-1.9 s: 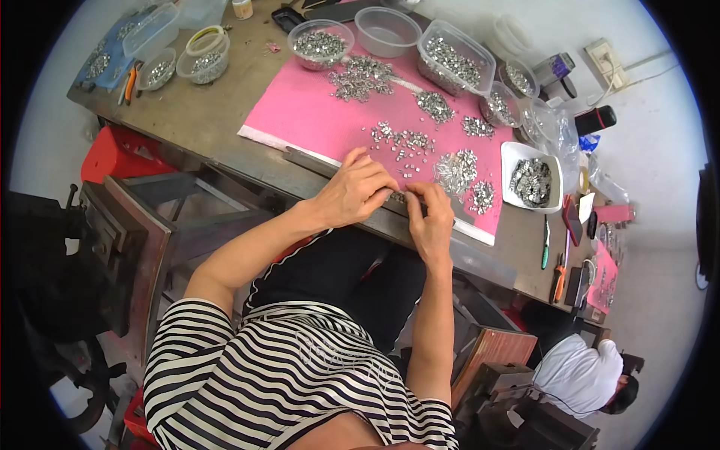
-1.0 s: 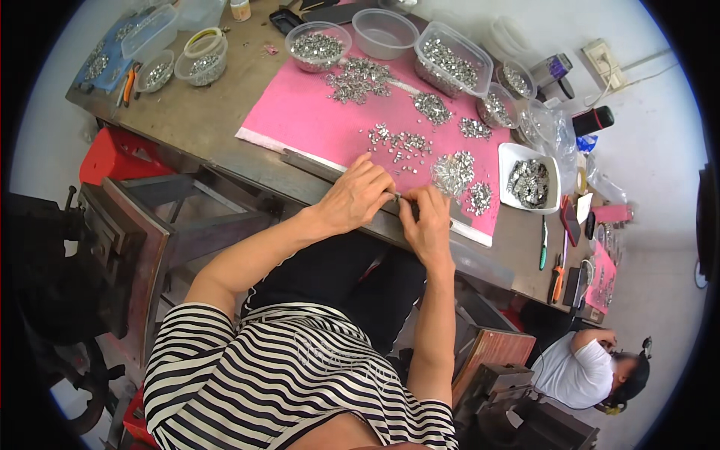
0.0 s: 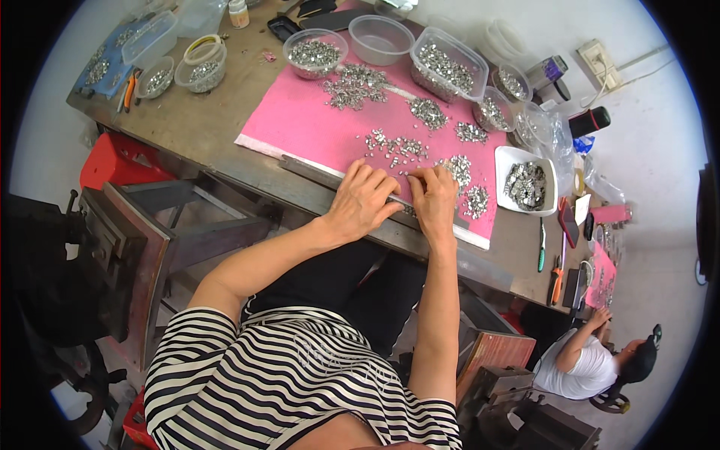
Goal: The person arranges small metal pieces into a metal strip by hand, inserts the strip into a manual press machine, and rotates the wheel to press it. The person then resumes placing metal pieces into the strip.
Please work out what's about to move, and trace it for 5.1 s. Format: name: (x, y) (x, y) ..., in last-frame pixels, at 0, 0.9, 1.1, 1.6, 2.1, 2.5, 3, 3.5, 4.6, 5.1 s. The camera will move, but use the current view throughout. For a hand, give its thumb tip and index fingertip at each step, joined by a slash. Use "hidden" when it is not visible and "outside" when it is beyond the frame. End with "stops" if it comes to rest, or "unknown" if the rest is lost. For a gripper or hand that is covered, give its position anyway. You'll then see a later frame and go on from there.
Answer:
left hand: (397, 205)/(393, 190) (400, 215)/(399, 197) (400, 213)/(397, 196) (389, 173)/(394, 154) (373, 173)/(376, 168) (386, 173)/(385, 169) (402, 210)/(399, 201) (392, 182)/(393, 178) (410, 213)/(410, 204) (387, 165)/(387, 162)
right hand: (412, 177)/(417, 174) (417, 185)/(417, 182) (410, 173)/(412, 170) (420, 197)/(423, 195) (422, 198)/(425, 193) (421, 199)/(425, 195) (416, 209)/(419, 207) (414, 212)/(416, 209) (426, 177)/(427, 174) (421, 168)/(423, 165)

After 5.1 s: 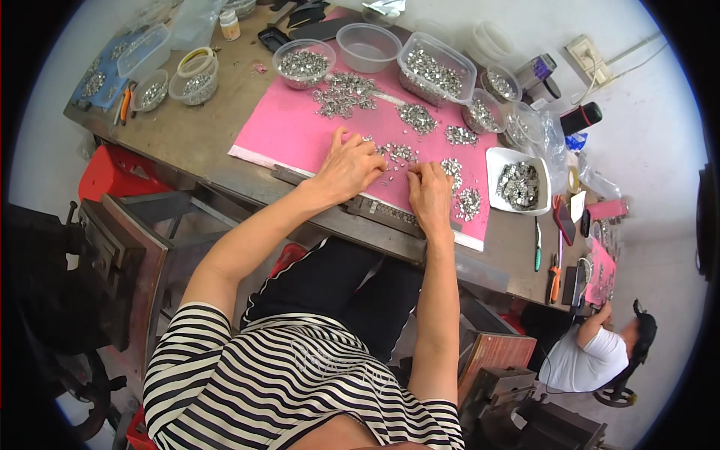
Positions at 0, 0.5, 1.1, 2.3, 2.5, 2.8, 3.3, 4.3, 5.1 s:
slotted metal strip holder: (385, 213) (385, 213) (385, 213) (386, 213) (390, 215) (409, 224) (399, 227) (388, 224) (386, 220)
long flat metal strip: (292, 175) (292, 175) (292, 175) (320, 189) (337, 202) hidden hidden hidden hidden
left hand: (377, 171)/(377, 168) (379, 171)/(379, 166) (381, 174)/(378, 166) (292, 185)/(292, 166) (295, 200)/(298, 172) (404, 234)/(412, 216) (391, 233)/(403, 219) (384, 185)/(381, 182) (368, 199)/(368, 195)
right hand: (411, 172)/(413, 169) (412, 214)/(414, 213) (396, 167)/(400, 164) (428, 221)/(430, 215) (438, 225)/(445, 217) (438, 230)/(448, 221) (428, 244)/(426, 241) (455, 153)/(457, 157) (416, 230)/(418, 226)

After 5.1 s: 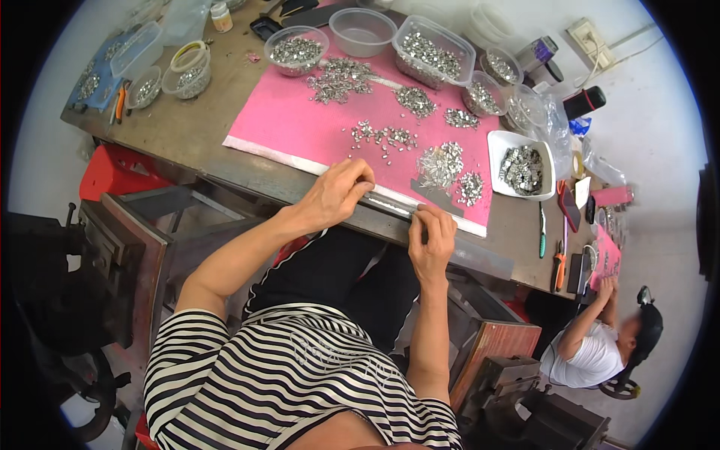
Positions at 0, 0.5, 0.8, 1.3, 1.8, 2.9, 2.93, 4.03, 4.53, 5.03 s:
left hand: (367, 185)/(366, 182) (370, 196)/(369, 191) (370, 202)/(368, 196) (371, 209)/(372, 198) (336, 98)/(338, 90) (391, 165)/(398, 162) (390, 164)/(397, 161) (354, 169)/(354, 166) (354, 165)/(356, 164) (374, 198)/(373, 192)
right hand: (417, 217)/(420, 212) (424, 216)/(425, 212) (422, 208)/(422, 203) (390, 156)/(393, 152) (395, 152)/(398, 150) (391, 201)/(393, 197) (390, 202)/(393, 198) (399, 174)/(402, 173) (406, 183)/(406, 178) (393, 203)/(398, 199)

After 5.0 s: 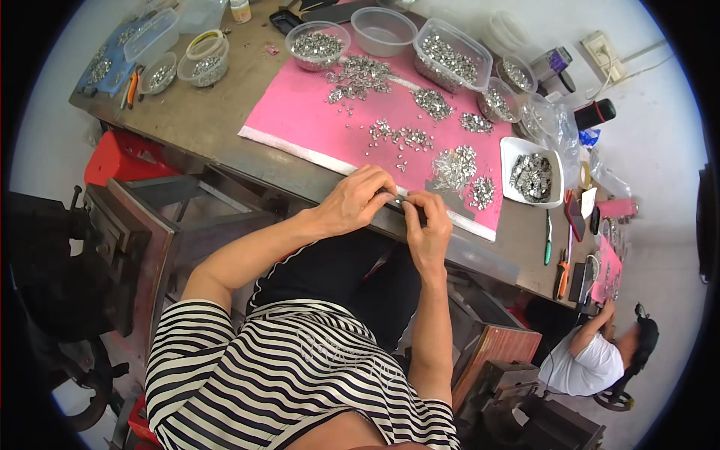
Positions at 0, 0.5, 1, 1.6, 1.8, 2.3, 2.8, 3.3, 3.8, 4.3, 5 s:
left hand: (389, 197)/(388, 191) (390, 203)/(390, 197) (392, 166)/(392, 163) (403, 168)/(399, 163) (402, 170)/(399, 167) (402, 203)/(403, 198) (399, 206)/(399, 201) (379, 110)/(382, 102) (377, 92)/(375, 89) (374, 89)/(372, 87) (396, 175)/(398, 174)
right hand: (407, 203)/(412, 199) (404, 207)/(407, 202) (404, 171)/(407, 165) (417, 206)/(420, 204) (414, 204)/(418, 201) (433, 205)/(436, 198) (439, 206)/(439, 204) (438, 212)/(438, 209) (443, 201)/(442, 198) (436, 128)/(436, 124) (424, 183)/(427, 181)

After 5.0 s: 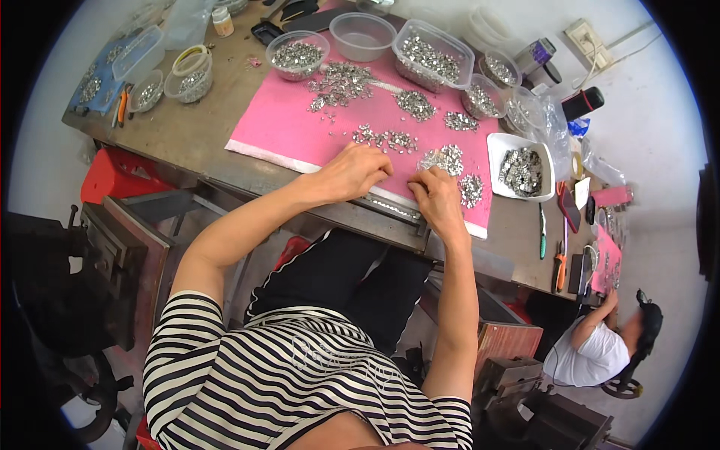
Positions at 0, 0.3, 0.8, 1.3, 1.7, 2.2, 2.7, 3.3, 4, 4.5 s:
left hand: (382, 179)/(384, 177) (382, 181)/(380, 177) (385, 183)/(385, 180) (395, 208)/(395, 202) (393, 211)/(395, 204) (392, 214)/(398, 201) (414, 126)/(416, 120) (420, 119)/(419, 115) (422, 124)/(420, 120) (416, 149)/(415, 147)
right hand: (411, 185)/(414, 183) (412, 186)/(415, 182) (412, 212)/(416, 209) (408, 212)/(412, 209) (409, 214)/(413, 209) (406, 217)/(408, 210) (435, 140)/(435, 135) (428, 119)/(430, 119) (429, 124)/(431, 123) (432, 133)/(433, 133)

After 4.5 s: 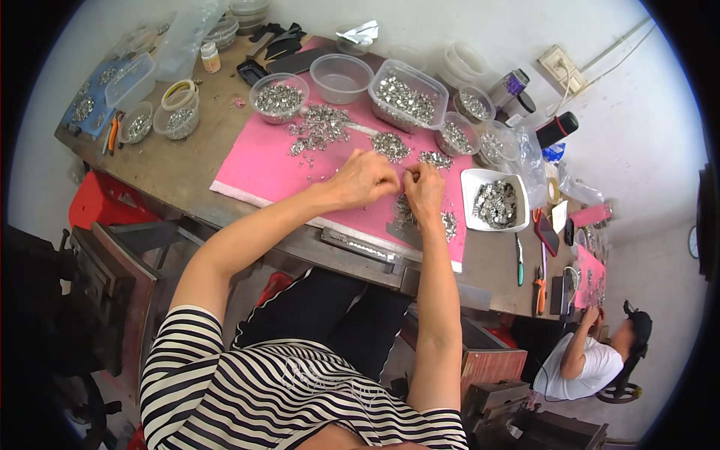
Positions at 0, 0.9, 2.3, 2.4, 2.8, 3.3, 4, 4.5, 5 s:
left hand: (390, 189)/(389, 187) (368, 221)/(367, 219) (377, 257)/(376, 250) (377, 255)/(377, 246) (370, 255)/(379, 236) (391, 227)/(391, 223) (389, 225)/(388, 220) (392, 231)/(395, 226) (376, 231)/(374, 226)
right hand: (406, 172)/(408, 172) (382, 209)/(387, 207) (395, 252)/(398, 251) (393, 253)/(396, 251) (389, 254)/(392, 249) (409, 238)/(409, 231) (413, 239)/(417, 236) (397, 251)/(399, 250) (392, 253)/(396, 251)

